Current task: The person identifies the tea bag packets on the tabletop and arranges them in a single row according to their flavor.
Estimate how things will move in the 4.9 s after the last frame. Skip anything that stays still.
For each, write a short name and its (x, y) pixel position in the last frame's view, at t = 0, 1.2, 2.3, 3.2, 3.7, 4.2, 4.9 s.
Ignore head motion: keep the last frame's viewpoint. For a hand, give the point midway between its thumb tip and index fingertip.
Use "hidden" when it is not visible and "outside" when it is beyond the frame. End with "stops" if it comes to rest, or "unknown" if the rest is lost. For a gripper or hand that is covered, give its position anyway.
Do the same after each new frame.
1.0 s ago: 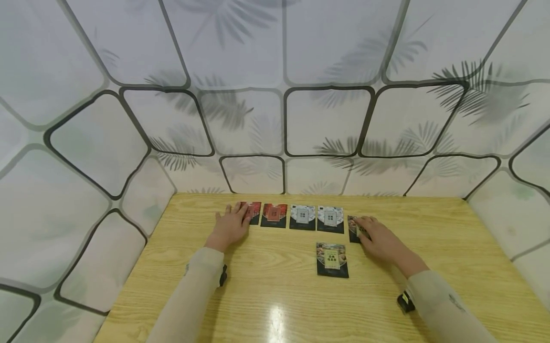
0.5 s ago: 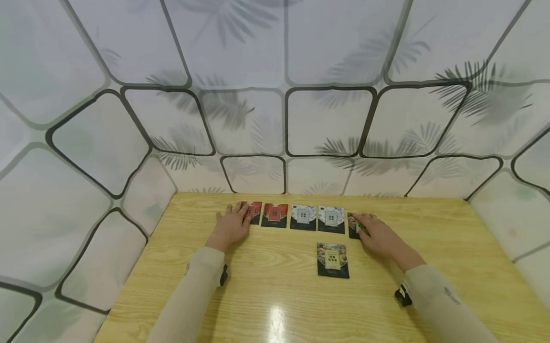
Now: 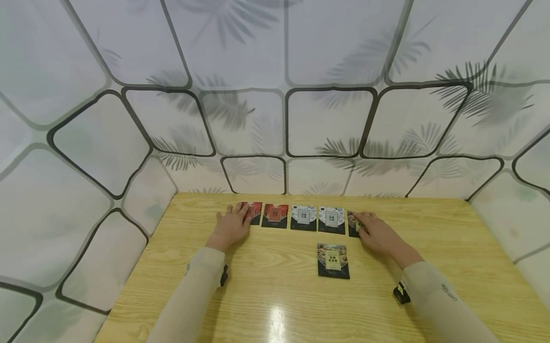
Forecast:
dark tea packet with yellow-green label: (333, 261) (333, 261) (333, 261) (336, 261) (343, 261) (357, 262) (377, 262)
right hand: (354, 220) (349, 222) (323, 257) (327, 259) (333, 261) (347, 261) (367, 261)

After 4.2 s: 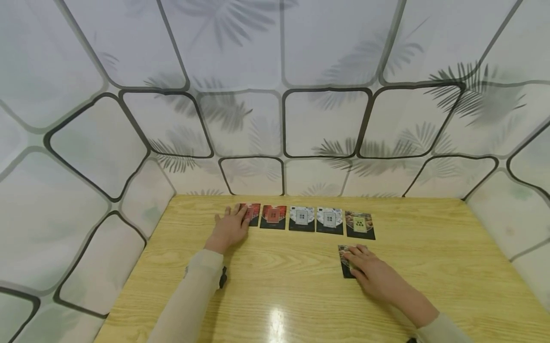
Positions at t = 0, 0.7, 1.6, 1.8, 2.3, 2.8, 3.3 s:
dark tea packet with yellow-green label: (356, 262) (375, 261) (392, 258) (395, 257) (397, 248) (393, 237) (391, 232)
right hand: (345, 261) (365, 261) (381, 258) (384, 256) (386, 245) (382, 235) (381, 229)

